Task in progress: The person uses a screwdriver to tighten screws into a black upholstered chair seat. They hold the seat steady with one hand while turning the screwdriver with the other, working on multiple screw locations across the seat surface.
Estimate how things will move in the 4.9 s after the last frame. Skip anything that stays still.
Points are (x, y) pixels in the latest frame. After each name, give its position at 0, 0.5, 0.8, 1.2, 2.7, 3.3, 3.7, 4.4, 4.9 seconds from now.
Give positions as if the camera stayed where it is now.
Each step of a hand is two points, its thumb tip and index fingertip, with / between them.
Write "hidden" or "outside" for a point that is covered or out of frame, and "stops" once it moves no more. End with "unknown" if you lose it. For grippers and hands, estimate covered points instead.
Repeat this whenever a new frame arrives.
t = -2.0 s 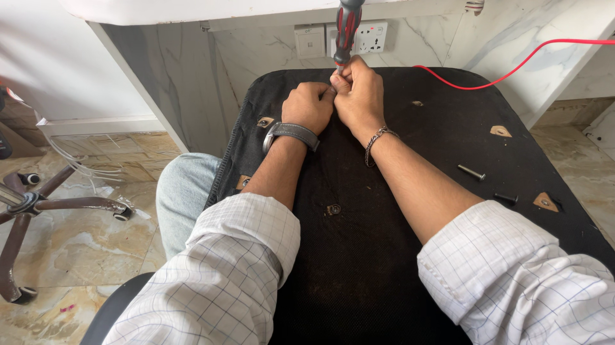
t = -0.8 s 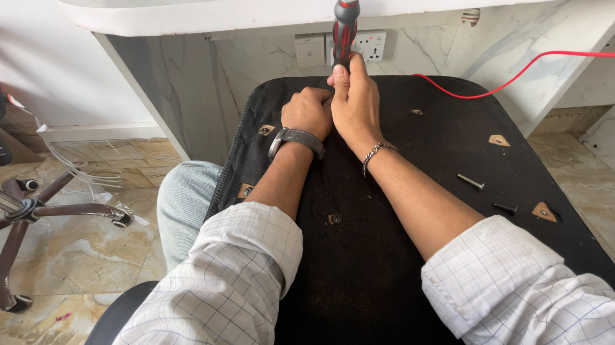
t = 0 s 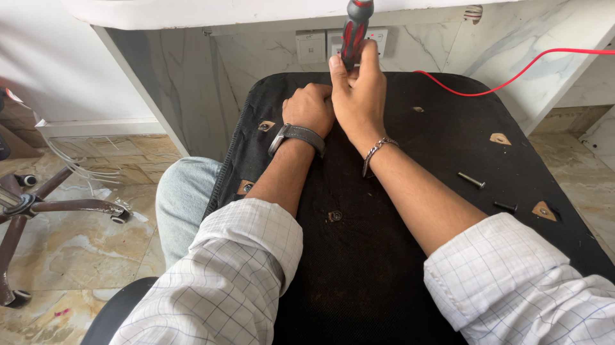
red and black screwdriver: (352, 50) (330, 54) (321, 51) (348, 57) (348, 55) (348, 56) (349, 54) (337, 48) (347, 50)
left hand: (333, 96)/(337, 94) (338, 103)/(333, 104) (330, 91)/(328, 98) (333, 98)/(332, 104) (335, 103)/(332, 108) (333, 98)/(337, 100) stops
right hand: (332, 56)/(347, 52) (318, 67)/(338, 60) (325, 78)/(332, 68) (333, 80)/(337, 80) (325, 67)/(343, 49) (328, 66)/(345, 59) (330, 67)/(346, 63) (327, 65)/(343, 60) (334, 69)/(343, 60)

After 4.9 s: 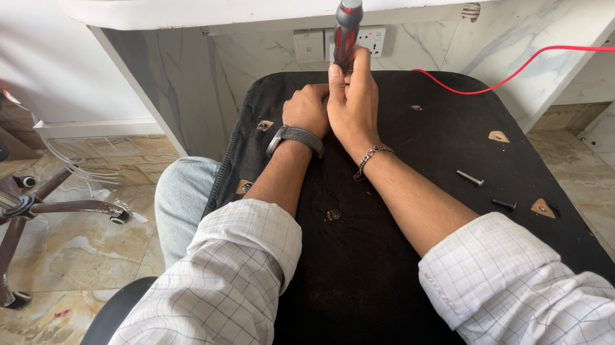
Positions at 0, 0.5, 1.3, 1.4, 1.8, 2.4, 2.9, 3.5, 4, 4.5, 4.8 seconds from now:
red and black screwdriver: (345, 48) (336, 44) (353, 43) (356, 43) (347, 47) (359, 44) (380, 36) (412, 46) (420, 46) (597, 112) (613, 98)
left hand: (338, 94)/(335, 98) (335, 96)/(335, 99) (337, 97)/(338, 98) (336, 96)/(340, 97) (336, 94)/(339, 92) (341, 97)/(340, 96) (361, 87)/(356, 97) (399, 118)/(390, 120) (406, 134)/(392, 128) (450, 160)/(452, 141) (487, 186)/(483, 180)
right hand: (332, 67)/(340, 58) (329, 60)/(339, 56) (329, 54)/(355, 60) (331, 54)/(356, 61) (334, 68)/(339, 72) (340, 69)/(344, 78) (358, 55)/(359, 59) (392, 70)/(393, 81) (403, 80)/(399, 90) (514, 127)/(506, 130) (529, 125)/(525, 134)

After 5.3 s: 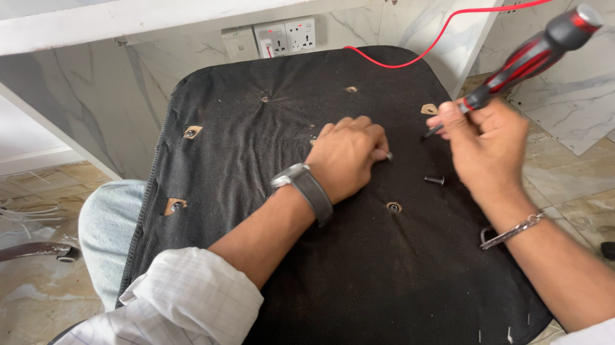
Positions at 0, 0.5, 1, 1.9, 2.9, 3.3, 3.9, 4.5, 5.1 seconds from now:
red and black screwdriver: (509, 75) (511, 78) (461, 55) (480, 62) (351, 103) (387, 121) (373, 130) (422, 97) (439, 90)
long silver screw: (387, 155) (349, 115) (353, 133) hidden (315, 120) hidden hidden hidden (352, 111)
black upholstered chair seat: (327, 199) (327, 199) (327, 199) (319, 212) (231, 214) stops
left hand: (380, 151)/(380, 150) (350, 114)/(345, 119) (354, 131)/(346, 133) (164, 140)/(163, 142) (322, 124)/(313, 122) (347, 115)/(345, 127) (337, 118)/(328, 131) (360, 105)/(356, 118) (357, 117)/(354, 114)
right hand: (445, 103)/(446, 111) (450, 87)/(448, 95) (427, 85)/(434, 89) (436, 87)/(438, 94) (318, 151)/(332, 151) (335, 158)/(340, 147) (375, 148)/(384, 143) (376, 101)/(373, 118) (393, 101)/(392, 113)

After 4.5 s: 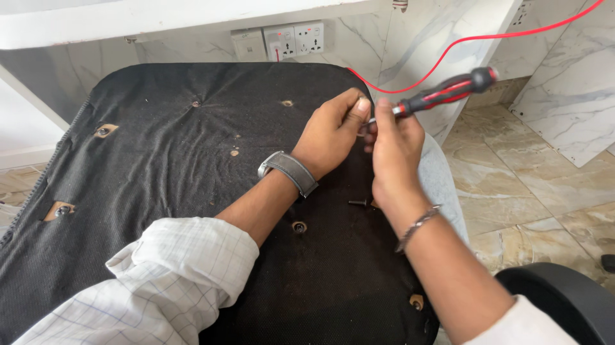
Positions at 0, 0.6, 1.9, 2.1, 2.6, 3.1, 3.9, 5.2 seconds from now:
red and black screwdriver: (430, 99) (448, 92) (421, 82) (429, 81) (413, 62) (381, 59) (370, 62) (362, 67)
long silver screw: hidden (359, 110) (354, 127) (355, 128) hidden hidden hidden hidden
left hand: (368, 104)/(363, 117) (363, 116)/(361, 113) (365, 135)/(357, 131) (364, 136)/(356, 132) (360, 126)/(357, 126) (356, 125)/(354, 123) (355, 125)/(355, 122) (353, 122)/(351, 127)
right hand: (384, 100)/(380, 118) (401, 102)/(400, 113) (374, 100)/(377, 109) (383, 95)/(383, 107) (373, 92)/(369, 101) (363, 94)/(351, 100) (352, 102)/(351, 103) (350, 103)/(360, 109)

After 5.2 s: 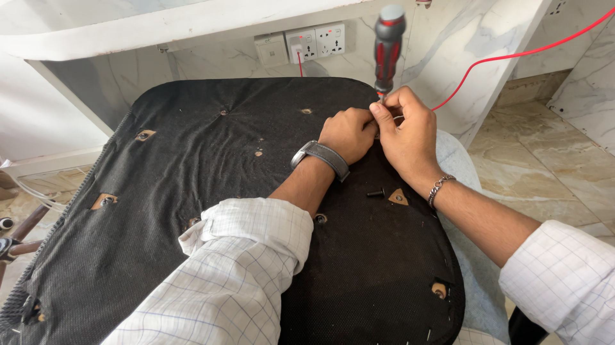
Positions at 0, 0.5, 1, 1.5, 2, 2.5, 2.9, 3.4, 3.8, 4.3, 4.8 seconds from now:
red and black screwdriver: (385, 67) (428, 58) (417, 67) (408, 64) (405, 61) (408, 56) (390, 69) (414, 61) (405, 68) (414, 59) (414, 59)
left hand: (376, 122)/(374, 127) (381, 123)/(381, 120) (381, 121)/(381, 121) (384, 123)/(381, 124) stops
right hand: (374, 104)/(384, 109) (386, 99)/(384, 101) (381, 97)/(383, 100) (384, 97)/(384, 100) (383, 97)/(384, 98) (389, 99)/(383, 99) (376, 104)/(385, 105) (387, 95)/(383, 101) (383, 101)/(376, 98) (389, 97)/(385, 103) (389, 96)/(383, 102)

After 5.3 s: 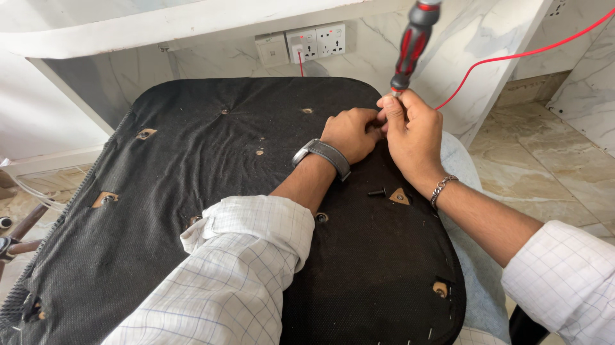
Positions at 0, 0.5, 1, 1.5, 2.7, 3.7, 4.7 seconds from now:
red and black screwdriver: (407, 58) (413, 61) (407, 59) (384, 72) (417, 59) (403, 60) (410, 57)
right hand: (385, 97)/(382, 106) (383, 98)/(382, 106) (384, 103)/(378, 103) (374, 106)/(379, 111) (385, 98)/(386, 105) (384, 101)/(386, 105) (385, 104)/(382, 101)

